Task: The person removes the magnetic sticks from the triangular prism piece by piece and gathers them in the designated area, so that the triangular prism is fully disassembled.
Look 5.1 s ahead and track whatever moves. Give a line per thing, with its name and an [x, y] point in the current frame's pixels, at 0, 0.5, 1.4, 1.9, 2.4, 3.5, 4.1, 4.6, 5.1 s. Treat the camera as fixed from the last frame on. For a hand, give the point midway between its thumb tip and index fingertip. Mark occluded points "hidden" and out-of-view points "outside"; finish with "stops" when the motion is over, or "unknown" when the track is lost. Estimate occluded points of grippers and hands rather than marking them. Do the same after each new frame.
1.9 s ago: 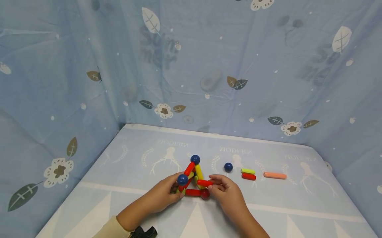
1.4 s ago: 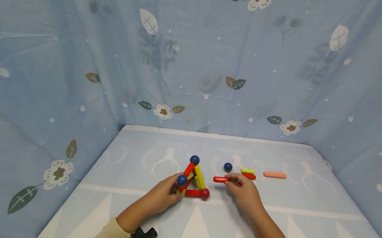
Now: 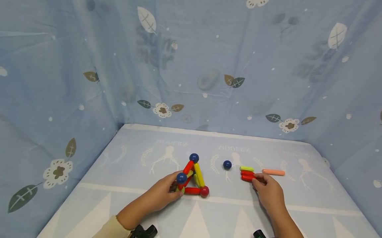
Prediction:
long yellow magnetic stick: [199, 175] [199, 175] [199, 175] [199, 175] [199, 175] [199, 175] [201, 173] [206, 169] [204, 173]
right hand: [252, 179] [253, 178] [253, 177] [234, 178] [215, 180] [198, 182] [203, 179] [209, 172] [208, 174]

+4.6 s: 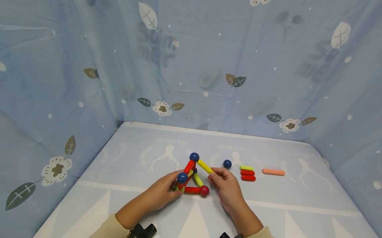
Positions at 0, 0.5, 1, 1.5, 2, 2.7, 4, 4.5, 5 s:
long yellow magnetic stick: [207, 168] [204, 172] [205, 173] [215, 172] [235, 171] [255, 171] [275, 176] stops
right hand: [209, 171] [208, 174] [208, 174] [221, 171] [241, 169] [261, 169] [286, 176] [286, 177] [282, 173]

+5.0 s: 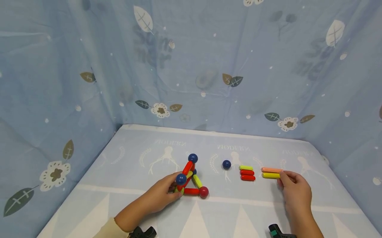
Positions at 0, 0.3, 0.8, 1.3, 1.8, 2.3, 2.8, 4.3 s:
red magnetic ball: [204, 192] [204, 192] [204, 192] [204, 191] [208, 181] [211, 179] [212, 184] [215, 181]
short red magnetic stick: [192, 192] [192, 192] [192, 192] [192, 192] [197, 187] [201, 187] [200, 190] [201, 194]
short lime green magnetic stick: [198, 181] [198, 181] [198, 181] [198, 181] [200, 176] [203, 175] [202, 179] [202, 182]
left hand: [184, 185] [184, 186] [184, 186] [184, 185] [181, 183] [178, 179] [177, 183] [174, 182]
right hand: [281, 172] [253, 169] [211, 186] [197, 191] [202, 180] [206, 178] [204, 185] [208, 180]

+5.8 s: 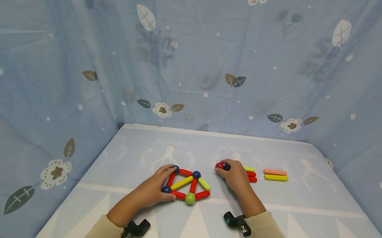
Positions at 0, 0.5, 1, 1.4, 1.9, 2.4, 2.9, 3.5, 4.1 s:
right hand: [216, 167] [218, 167] [219, 166] [229, 155] [202, 178] [198, 198] [202, 201] [205, 198] [205, 201]

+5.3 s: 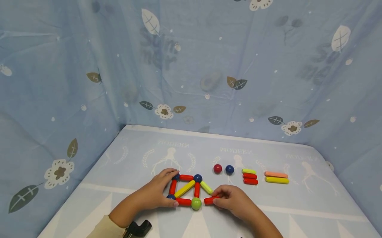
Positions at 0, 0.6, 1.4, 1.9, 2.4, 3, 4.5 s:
short red magnetic stick: [211, 201] [234, 193] [252, 189] stops
right hand: [210, 200] [234, 193] [255, 189] [255, 188] [255, 187] [256, 184] [200, 189]

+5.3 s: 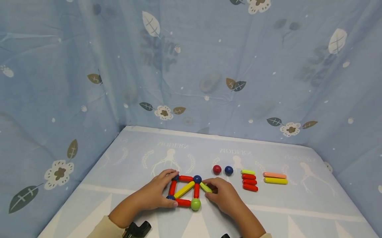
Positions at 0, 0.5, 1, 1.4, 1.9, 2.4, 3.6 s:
short lime green magnetic stick: [206, 188] [206, 189] [207, 190] [211, 191] [217, 194] [225, 195] [244, 196]
right hand: [201, 190] [202, 190] [203, 192] [208, 193] [215, 196] [223, 198] [245, 197]

